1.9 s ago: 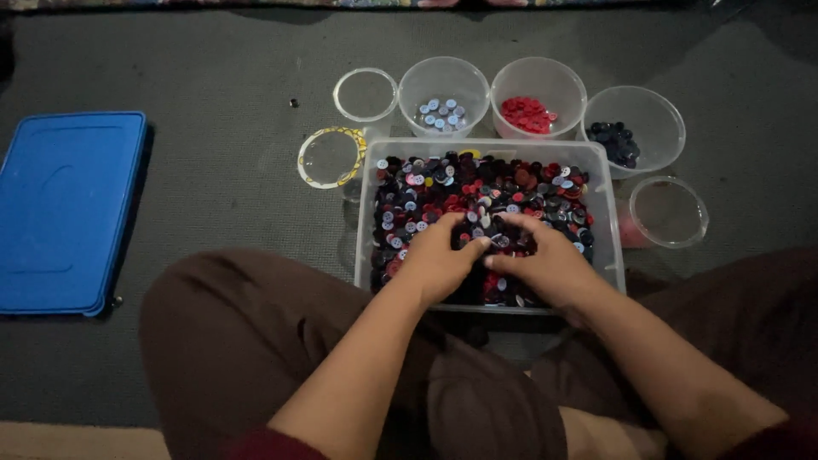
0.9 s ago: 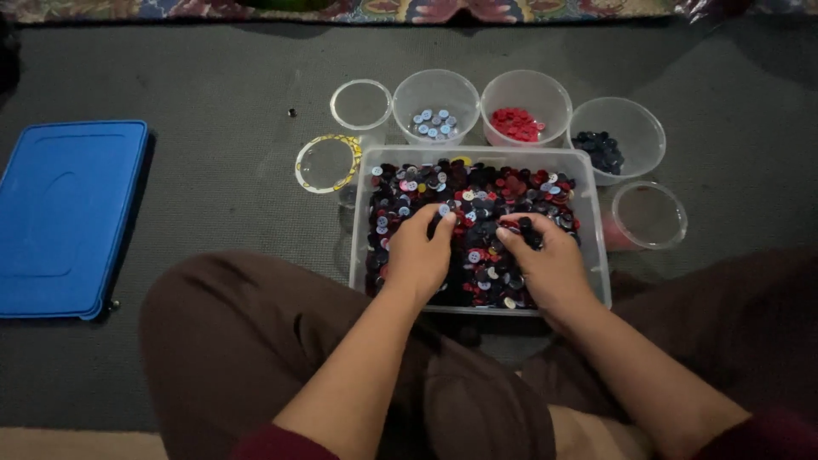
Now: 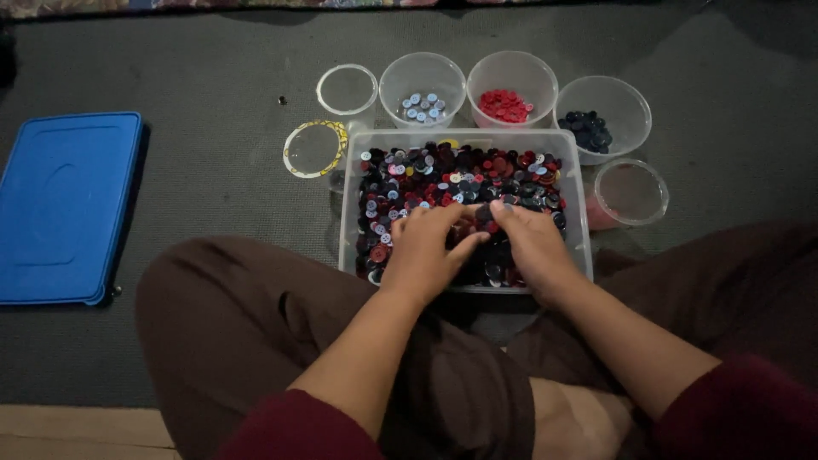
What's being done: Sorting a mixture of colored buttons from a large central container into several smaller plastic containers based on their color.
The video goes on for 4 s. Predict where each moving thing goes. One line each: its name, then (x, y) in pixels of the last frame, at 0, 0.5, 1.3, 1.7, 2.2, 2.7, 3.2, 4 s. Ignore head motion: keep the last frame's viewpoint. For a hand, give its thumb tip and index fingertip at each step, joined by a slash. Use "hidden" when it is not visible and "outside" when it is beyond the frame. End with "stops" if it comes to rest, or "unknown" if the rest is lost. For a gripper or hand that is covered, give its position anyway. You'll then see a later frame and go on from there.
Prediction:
left hand: (479, 240)/(473, 224) (467, 216)/(466, 215) (467, 238)/(468, 230) (411, 171)/(408, 171) (351, 165)/(337, 158) (467, 237)/(468, 228) (466, 210)/(475, 198) (472, 216)/(469, 208)
right hand: (496, 204)/(480, 218) (503, 203)/(484, 205) (504, 235)/(490, 226) (507, 237)/(493, 226) (496, 245)/(483, 229) (486, 255)/(481, 243) (491, 216)/(495, 190) (496, 235)/(501, 214)

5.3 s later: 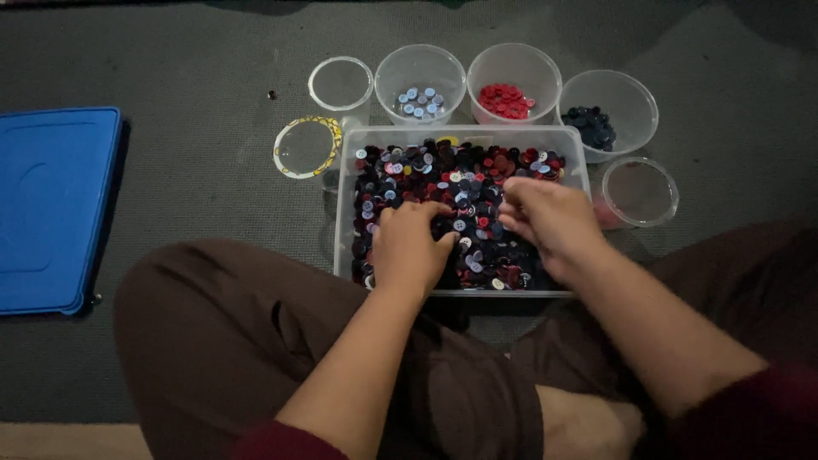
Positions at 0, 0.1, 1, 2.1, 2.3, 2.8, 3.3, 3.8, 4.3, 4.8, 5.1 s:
small red button: hidden hidden hidden (469, 204) (470, 207) (481, 217) (481, 214) (477, 217) hidden hidden hidden
left hand: (451, 238)/(448, 218) (449, 236)/(448, 225) (463, 214)/(467, 218) (483, 216)/(472, 207) (473, 213)/(469, 211) (468, 222)/(474, 210) (473, 218)/(465, 206) (465, 221)/(464, 213) (460, 233)/(457, 229) (451, 209)/(456, 205) (465, 212)/(467, 209)
right hand: (511, 188)/(509, 183) (515, 171)/(515, 173) (469, 210)/(468, 199) (493, 222)/(495, 199) (495, 222)/(496, 201) (486, 229)/(486, 205) (485, 225)/(487, 204) (479, 223)/(480, 207) (520, 132)/(515, 134) (460, 218)/(469, 203) (474, 216)/(479, 207)

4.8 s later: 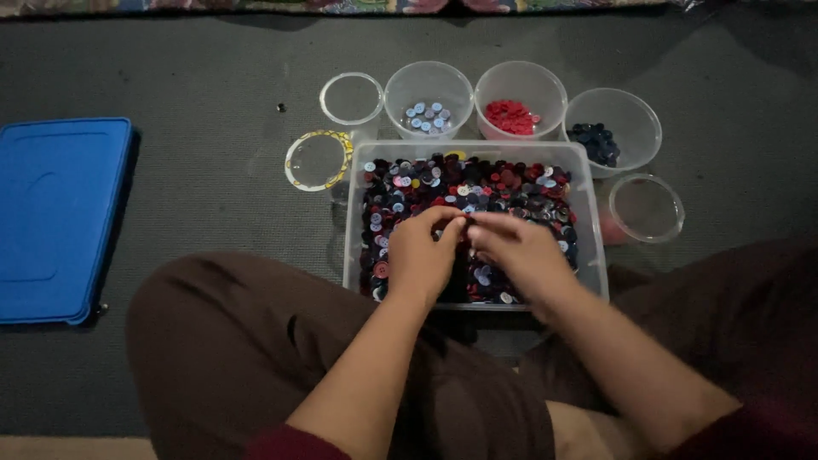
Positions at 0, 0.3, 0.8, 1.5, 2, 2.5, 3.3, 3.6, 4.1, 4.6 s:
left hand: (456, 223)/(461, 219) (471, 227)/(472, 223) (475, 233)/(476, 231) (468, 213)/(466, 199) (468, 218)/(466, 207) (457, 244)/(455, 239) (440, 220)/(438, 227) (461, 219)/(463, 220) (473, 218)/(470, 208) (479, 221)/(468, 215)
right hand: (465, 233)/(473, 217) (479, 230)/(483, 221) (485, 228)/(487, 222) (504, 218)/(500, 212) (486, 226)/(495, 225) (498, 225)/(497, 223) (522, 146)/(523, 146) (470, 229)/(472, 215) (490, 217)/(490, 218) (490, 220)/(486, 215)

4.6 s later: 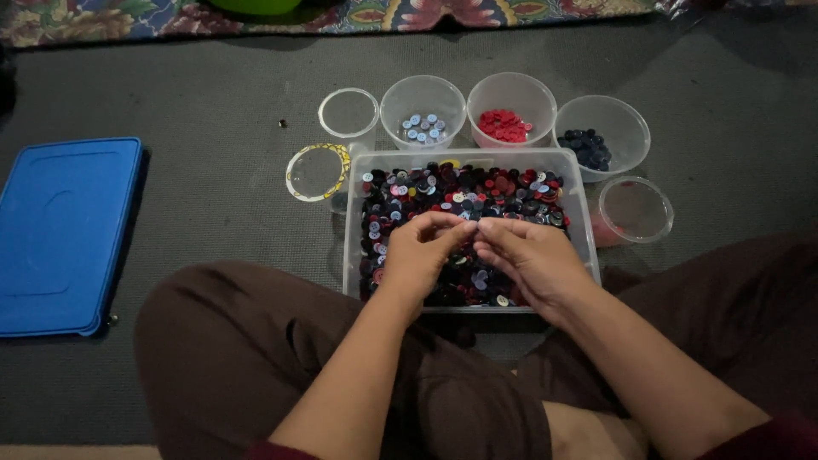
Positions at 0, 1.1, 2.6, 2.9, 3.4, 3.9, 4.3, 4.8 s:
light blue button: hidden hidden (460, 217) (462, 210) (457, 211) (458, 216) (447, 170) (432, 113)
left hand: (475, 227)/(464, 222) (428, 127)/(425, 136) (465, 220)/(448, 210) (458, 217)/(449, 209) (451, 210)/(446, 202) (456, 216)/(444, 207) (416, 132)/(405, 133) (468, 252)/(453, 223)
right hand: (485, 226)/(482, 222) (512, 215)/(510, 216) (467, 225)/(472, 205) (459, 238)/(470, 207) (463, 234)/(467, 208) (472, 233)/(474, 211) (488, 233)/(485, 217) (482, 252)/(487, 232)

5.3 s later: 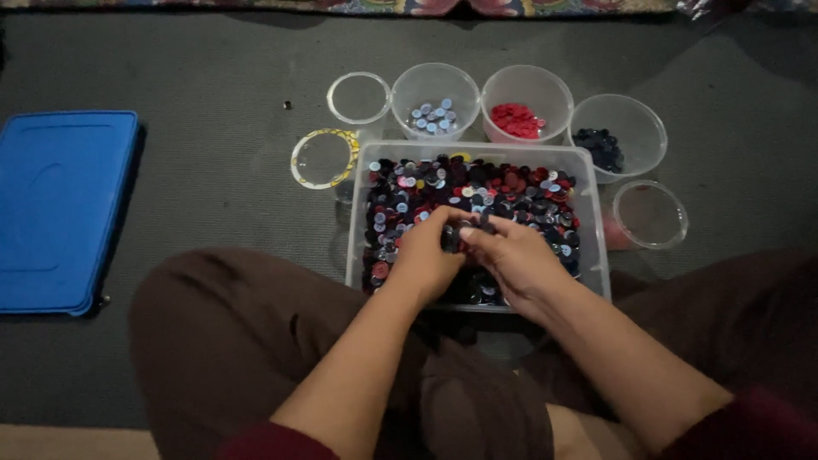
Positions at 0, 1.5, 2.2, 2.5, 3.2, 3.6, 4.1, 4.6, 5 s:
dark navy button: hidden hidden hidden hidden hidden (517, 214) (481, 215) (492, 215) hidden
left hand: (465, 256)/(471, 220) (474, 210)/(470, 207) (484, 229)/(481, 217) (467, 248)/(467, 236) (466, 249)/(465, 237) (476, 242)/(475, 238) (472, 219)/(472, 214) (473, 223)/(471, 216) (446, 183)/(447, 186)
right hand: (458, 234)/(468, 216) (496, 234)/(508, 197) (498, 223)/(498, 221) (542, 196)/(531, 207) (536, 198)/(540, 183) (534, 210)/(530, 177) (487, 231)/(497, 198) (495, 229)/(499, 206) (508, 237)/(495, 222)

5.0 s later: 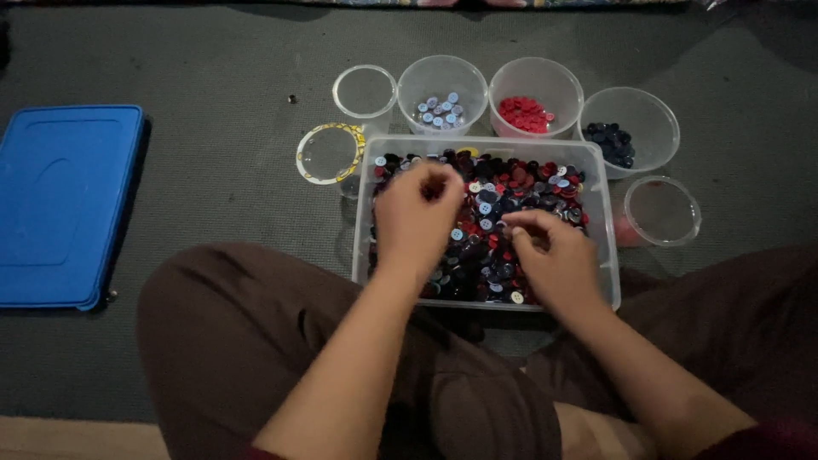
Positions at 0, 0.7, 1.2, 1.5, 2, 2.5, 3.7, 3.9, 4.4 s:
left hand: (453, 181)/(454, 184) (375, 109)/(354, 104) (479, 259)/(474, 239) (473, 250)/(476, 240) (472, 228)/(471, 214) (466, 217)/(477, 200) (462, 209)/(465, 199) (458, 213)/(460, 207) (473, 265)/(464, 244)
right hand: (515, 236)/(502, 220) (515, 236)/(502, 215) (486, 247)/(497, 224) (495, 262)/(488, 251) (517, 236)/(511, 233) (509, 226)/(509, 215) (517, 211)/(520, 202) (600, 142)/(589, 147) (481, 266)/(481, 245)

